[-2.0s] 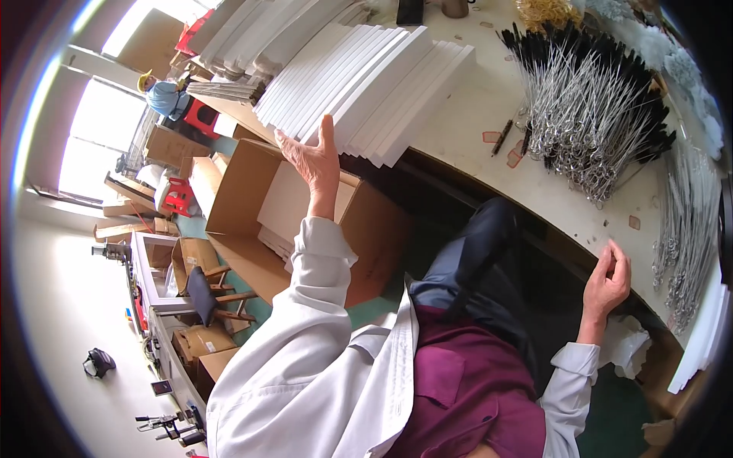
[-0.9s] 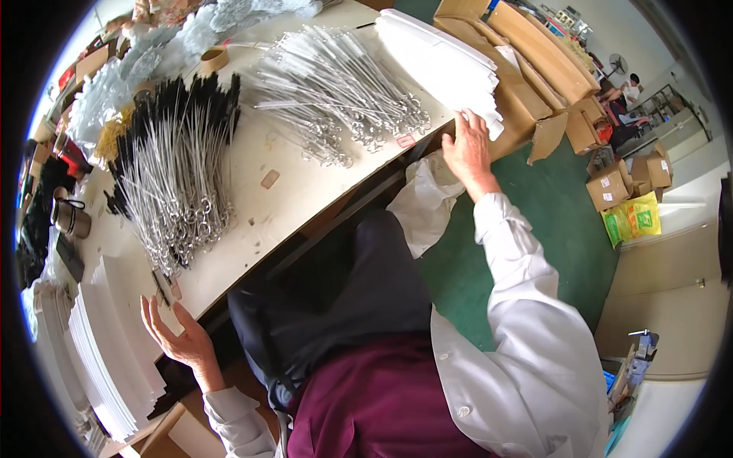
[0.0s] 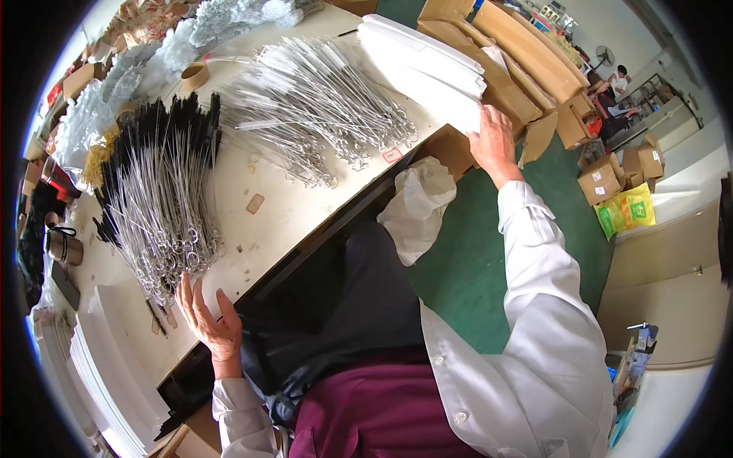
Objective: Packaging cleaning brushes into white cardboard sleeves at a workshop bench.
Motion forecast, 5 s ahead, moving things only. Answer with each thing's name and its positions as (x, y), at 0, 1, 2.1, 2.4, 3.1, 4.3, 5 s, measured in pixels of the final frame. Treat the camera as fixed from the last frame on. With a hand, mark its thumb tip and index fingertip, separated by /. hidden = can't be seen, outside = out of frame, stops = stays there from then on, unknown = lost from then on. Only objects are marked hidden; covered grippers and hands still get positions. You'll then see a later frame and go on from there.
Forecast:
white cardboard sleeve: (334, 207) (256, 316) (251, 339) (257, 338) (263, 331) (217, 290) (236, 294)
left hand: (214, 292)/(196, 278) (300, 309)/(281, 263) (288, 326)/(271, 291) (293, 330)/(277, 297) (292, 338)/(270, 305) (240, 291)/(209, 269) (211, 344)/(190, 315)
right hand: (469, 130)/(479, 104) (327, 295)/(290, 266) (310, 298)/(312, 290) (315, 291)/(313, 302) (323, 312)/(295, 284) (266, 261)/(234, 241) (282, 265)/(254, 233)

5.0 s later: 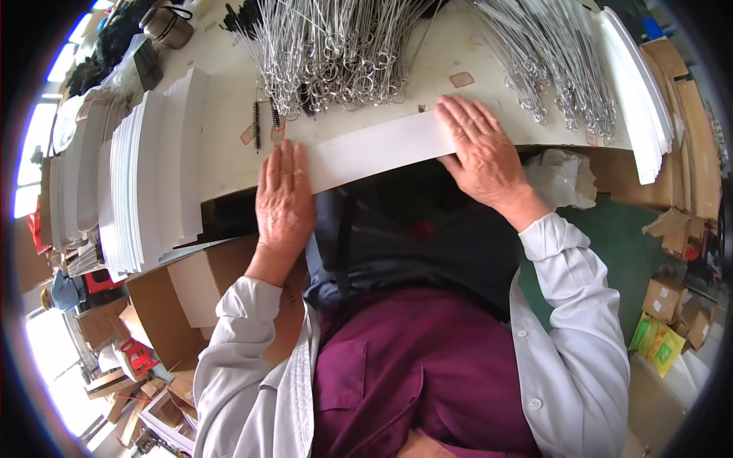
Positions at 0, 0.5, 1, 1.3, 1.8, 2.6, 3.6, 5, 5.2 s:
white cardboard sleeve: (372, 150) (381, 162) (363, 220) (381, 226) (385, 239) (394, 245) (391, 247) (348, 147) (221, 99)
left hand: (302, 184)/(301, 142) (295, 200)/(293, 159) (388, 232)/(371, 194) (397, 244)/(379, 204) (404, 248)/(399, 206) (412, 247)/(394, 212) (406, 251)/(391, 221) (318, 207)/(294, 174) (250, 166)/(215, 162)
right hand: (439, 154)/(438, 105) (477, 152)/(469, 121) (432, 205)/(447, 172) (419, 216)/(425, 195) (405, 236)/(405, 236) (406, 231)/(403, 224) (408, 232)/(406, 223) (471, 123)/(473, 110) (471, 116)/(472, 107)

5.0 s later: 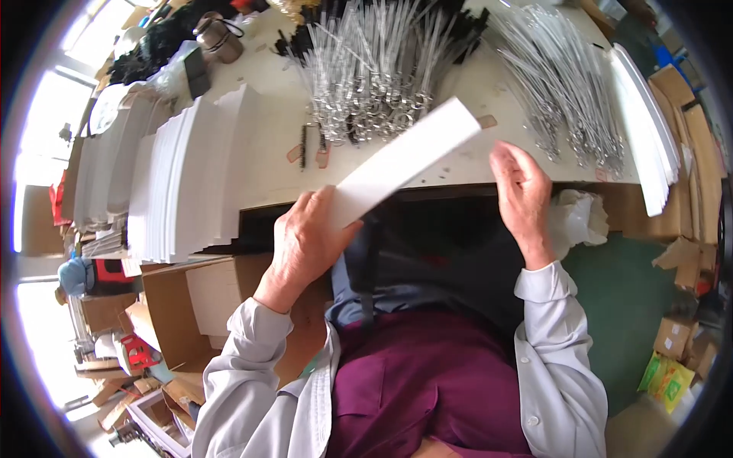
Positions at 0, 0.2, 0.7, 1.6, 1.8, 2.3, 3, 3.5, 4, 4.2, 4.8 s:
white cardboard sleeve: (384, 174) (271, 116) (276, 148) (282, 154) stops
set of black-bristled wire brushes: hidden hidden hidden (378, 39) (365, 8) (383, 7) (530, 137) (580, 183) (575, 175) (574, 160) (558, 126)
set of white-bristled wire brushes: hidden hidden hidden hidden hidden hidden hidden (512, 97) (502, 106) (499, 100) (494, 100)
left hand: (351, 226)/(332, 193) (292, 181)/(258, 173) (300, 157)/(276, 160) (370, 63)/(367, 59) (356, 24)/(354, 22) (328, 64)/(321, 64) (464, 238)/(472, 230) (527, 147)/(526, 139) (507, 150)/(512, 142) (507, 150)/(507, 143) (508, 129)/(506, 136)
right hand: (492, 159)/(494, 147) (492, 153)/(494, 145) (488, 153)/(488, 149) (482, 153)/(484, 148) (455, 131)/(459, 120) (388, 74)/(359, 81) (532, 120)/(503, 114) (577, 182)/(557, 179) (569, 175)/(550, 175) (569, 161)/(549, 160) (553, 123)/(533, 127)

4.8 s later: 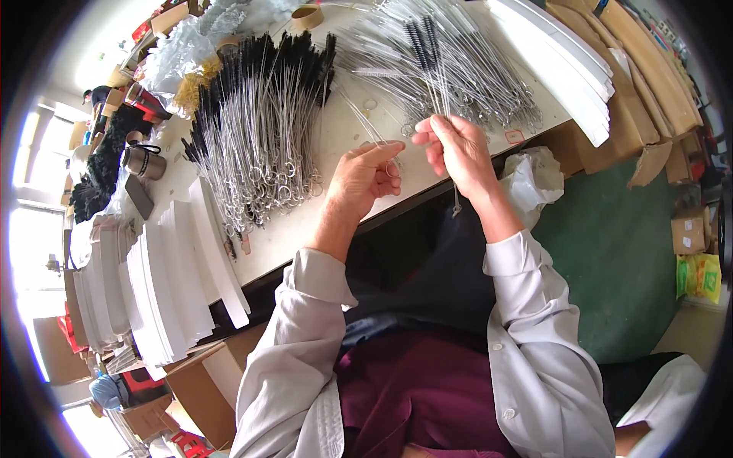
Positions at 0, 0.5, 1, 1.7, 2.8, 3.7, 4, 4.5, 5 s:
white cardboard sleeve: (215, 254) (215, 254) (215, 254) (215, 254) (215, 254) (219, 252) (193, 271) (197, 271) (210, 272)
set of black-bristled wire brushes: (441, 114) (419, 101) (438, 112) (363, 255) (369, 262) (365, 260) (359, 268) (337, 291) (345, 282)
set of white-bristled wire brushes: (366, 124) (369, 154) (362, 204) (370, 279) (368, 276) (365, 267) (358, 275) (339, 301) (346, 293)
left hand: (390, 145)/(395, 151) (391, 195)/(401, 218) (361, 282)/(366, 298) (323, 279)/(334, 285) (306, 255)/(313, 249) (241, 282)/(224, 285) (223, 290)/(234, 282) (229, 266)/(233, 242) (251, 266)/(258, 247)
right hand: (433, 115)/(417, 128) (407, 98)/(399, 114) (417, 108)/(409, 118) (388, 265)/(397, 273) (395, 284)/(392, 287) (390, 279)/(392, 285) (386, 288)/(388, 293) (370, 311)/(373, 321) (376, 299)/(381, 306)

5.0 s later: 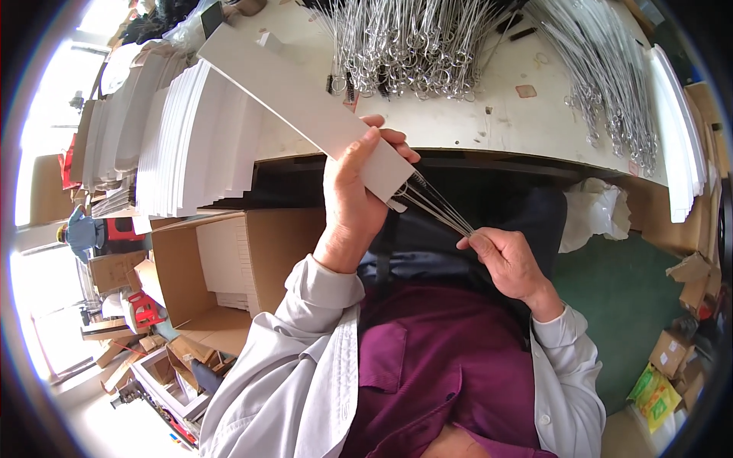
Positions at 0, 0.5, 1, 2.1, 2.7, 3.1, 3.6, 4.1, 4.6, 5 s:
white cardboard sleeve: (309, 112) (298, 131) (314, 124) (385, 134) (405, 226) (419, 235) (423, 235) (437, 246) (446, 238) (449, 243)
set of black-bristled wire brushes: (442, 203) (438, 196) (438, 199) hidden (495, 210) (488, 208) hidden hidden hidden hidden
set of white-bristled wire brushes: (438, 214) (434, 204) (431, 208) hidden (496, 212) (490, 211) hidden hidden hidden hidden
left hand: (369, 129)/(376, 116) (342, 126)/(355, 119) (364, 128)/(378, 123) (444, 178)/(463, 182) (433, 239)/(453, 199) (440, 244)/(443, 208) (445, 246)/(445, 205) (451, 262)/(457, 212) (454, 254)/(462, 207) (458, 255)/(466, 215)
right hand: (471, 236)/(462, 245) (466, 237)/(465, 230) (470, 234)/(465, 243) (459, 193)/(468, 186) (483, 213)/(485, 202) (499, 210)/(500, 201) (493, 210)/(490, 198) (466, 234)/(458, 232) (485, 237)/(475, 223) (478, 237)/(474, 226)

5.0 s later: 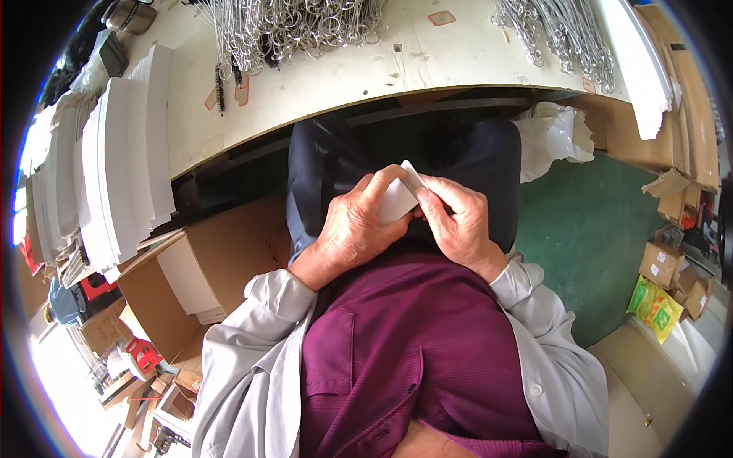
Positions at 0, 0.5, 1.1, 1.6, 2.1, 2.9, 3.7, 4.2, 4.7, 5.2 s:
white cardboard sleeve: (387, 206) (389, 206) (390, 206) (382, 203) (377, 197) (210, 188) (160, 117) (156, 113) hidden hidden
left hand: (404, 215)/(402, 170) (407, 210)/(391, 181) (404, 212)/(392, 184) (402, 210)/(384, 175) (394, 208)/(378, 171) (220, 186)/(207, 171) (177, 89)/(162, 93) (192, 126)/(176, 96) (237, 89)/(228, 75) (238, 91)/(228, 77)
right hand: (420, 191)/(413, 180) (407, 190)/(407, 186) (414, 184)/(414, 189) (404, 190)/(403, 179) (385, 203)/(385, 163) (424, 89)/(421, 77) (437, 67)/(435, 61) (465, 79)/(469, 74) (626, 116)/(648, 103) (628, 116)/(648, 104)

